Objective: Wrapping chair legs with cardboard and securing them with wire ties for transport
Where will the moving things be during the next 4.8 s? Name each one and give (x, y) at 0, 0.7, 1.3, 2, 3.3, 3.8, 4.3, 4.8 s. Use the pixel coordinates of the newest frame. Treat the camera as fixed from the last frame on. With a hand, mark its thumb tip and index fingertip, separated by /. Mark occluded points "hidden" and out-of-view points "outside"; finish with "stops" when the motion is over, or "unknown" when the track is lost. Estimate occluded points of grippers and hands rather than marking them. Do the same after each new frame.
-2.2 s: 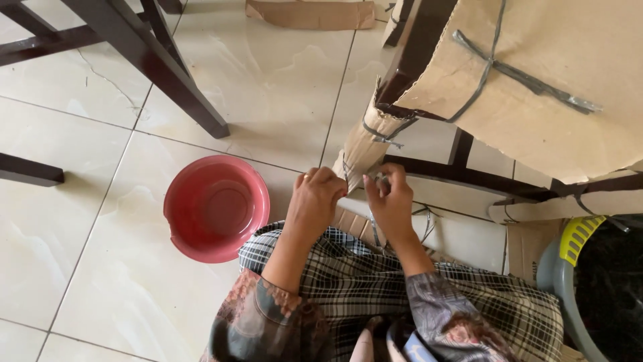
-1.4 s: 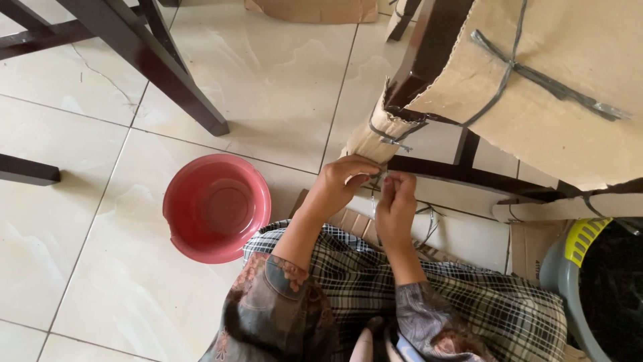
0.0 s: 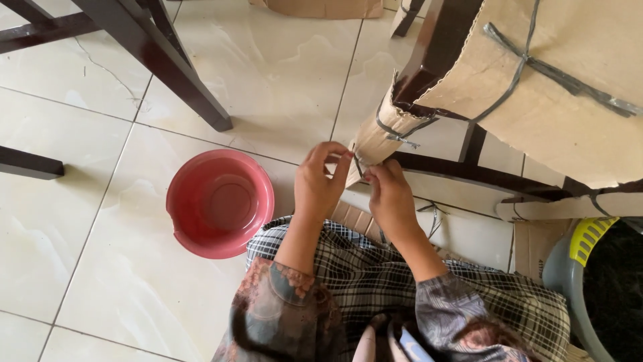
dark grey plastic tie: (360, 167) (364, 168) (360, 164) (371, 163) (378, 163) (366, 163) (361, 160) (358, 161)
left hand: (348, 157)/(345, 152) (357, 163)/(354, 173) (343, 151)/(344, 165) (370, 169)/(369, 168) (377, 168)/(380, 166) (365, 172)/(371, 158) (367, 173)/(356, 156) (365, 174)/(352, 161)
right hand: (370, 174)/(368, 176) (377, 173)/(381, 175) (386, 170)/(383, 177) (386, 167)/(381, 178) (383, 157)/(388, 162) (374, 166)/(373, 163) (372, 165)/(371, 163) (373, 166)/(367, 163)

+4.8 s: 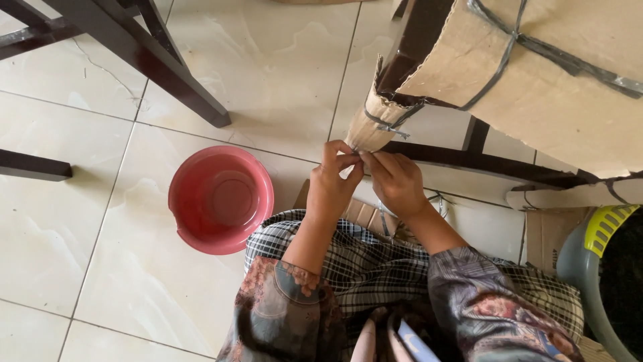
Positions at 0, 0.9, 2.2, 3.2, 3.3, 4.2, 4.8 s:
left hand: (361, 166)/(347, 153) (359, 160)/(346, 160) (348, 154)/(329, 149) (397, 254)/(389, 236) (396, 252)/(388, 234) (345, 196)/(332, 184) (349, 201)/(336, 188)
right hand: (369, 157)/(363, 154) (367, 163)/(365, 156) (388, 154)/(385, 151) (393, 193)/(404, 175) (387, 196)/(395, 183) (405, 185)/(408, 179) (398, 180)/(393, 175)

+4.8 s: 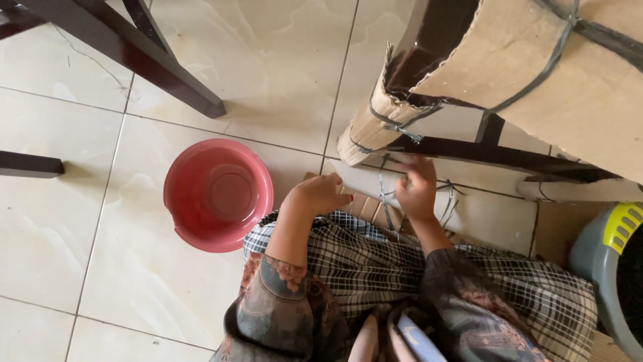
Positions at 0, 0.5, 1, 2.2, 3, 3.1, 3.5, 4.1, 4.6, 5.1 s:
dark grey plastic tie: (398, 162) (397, 167) (401, 159) (402, 159) (345, 132) (345, 132) (342, 134) (357, 169) (359, 175) (355, 170)
left hand: (352, 198)/(338, 184) (355, 199)/(338, 184) (353, 194)/(340, 181) (346, 194)/(332, 182) (331, 134)/(339, 110) (336, 134)/(340, 115) (333, 134)/(326, 128) (331, 174)/(333, 175) (354, 182)/(350, 188) (354, 177)/(361, 177)
right hand: (404, 173)/(399, 168) (403, 179)/(400, 173) (408, 178)/(408, 175) (410, 160)/(411, 162) (406, 163)/(406, 163) (407, 165)/(408, 165) (403, 170)/(404, 173) (374, 179)/(374, 176) (359, 187)/(361, 185) (347, 179)/(349, 178)

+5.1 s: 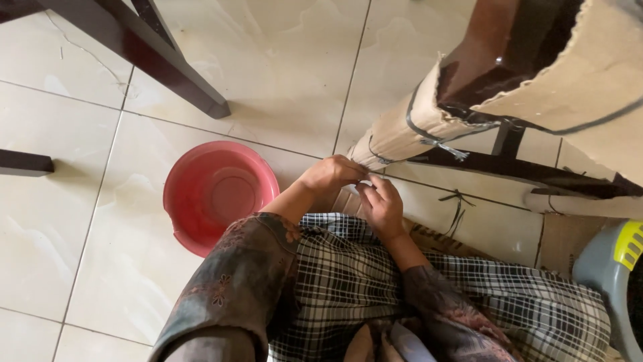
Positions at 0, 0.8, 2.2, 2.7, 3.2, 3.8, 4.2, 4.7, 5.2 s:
left hand: (364, 183)/(371, 183) (356, 177)/(359, 174) (348, 159)/(346, 157) (354, 182)/(358, 181) (343, 169)/(349, 174) (358, 171)/(359, 182) (363, 179)/(357, 186) (369, 178)/(375, 178) (367, 177)/(373, 178)
right hand: (357, 186)/(359, 185) (364, 175)/(361, 175) (361, 182)/(364, 181) (365, 184)/(364, 184) (378, 178)/(376, 178) (386, 167)/(379, 167) (384, 167)/(383, 170) (371, 182)/(373, 179) (375, 180)/(375, 178)

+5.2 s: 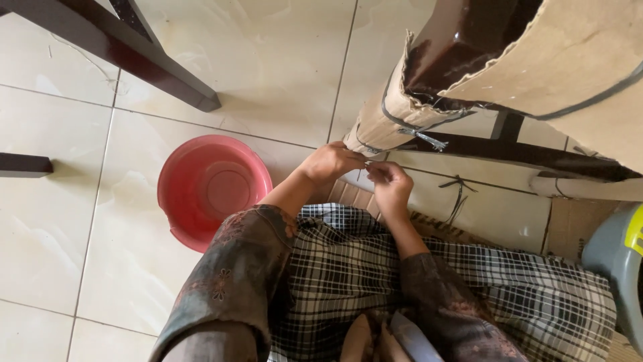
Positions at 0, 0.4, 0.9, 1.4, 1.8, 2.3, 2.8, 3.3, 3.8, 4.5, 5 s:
dark grey plastic tie: (367, 163) (363, 161) (363, 159) (363, 159) (361, 160) (358, 150) (354, 150) (360, 155) stops
left hand: (362, 166)/(369, 167) (356, 163)/(359, 162) (357, 162)/(360, 161) (360, 161)/(363, 157) (359, 157)/(363, 157) (353, 146)/(350, 151) (348, 145)/(343, 151) (353, 149)/(353, 155) (357, 153)/(356, 152) (356, 155)/(354, 154) (355, 151)/(357, 149)
right hand: (370, 168)/(370, 166) (361, 164)/(364, 162) (363, 160)/(366, 161) (362, 163)/(369, 160) (356, 163)/(366, 158) (360, 147)/(363, 145) (368, 147)/(365, 151) (371, 147)/(370, 150) (366, 152)/(364, 155) stops

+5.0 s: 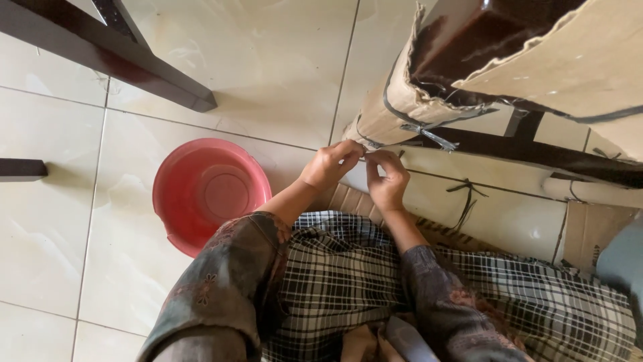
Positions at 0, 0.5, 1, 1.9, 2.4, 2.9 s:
left hand: (359, 155)/(361, 153) (354, 153)/(362, 150) (356, 158)/(362, 152) (356, 157)/(339, 139) (350, 150)/(328, 136) (381, 214)/(390, 196)
right hand: (372, 154)/(365, 157) (362, 154)/(359, 155) (367, 152)/(360, 151) (365, 154)/(361, 154) (386, 149)/(395, 148) (439, 221)/(442, 207)

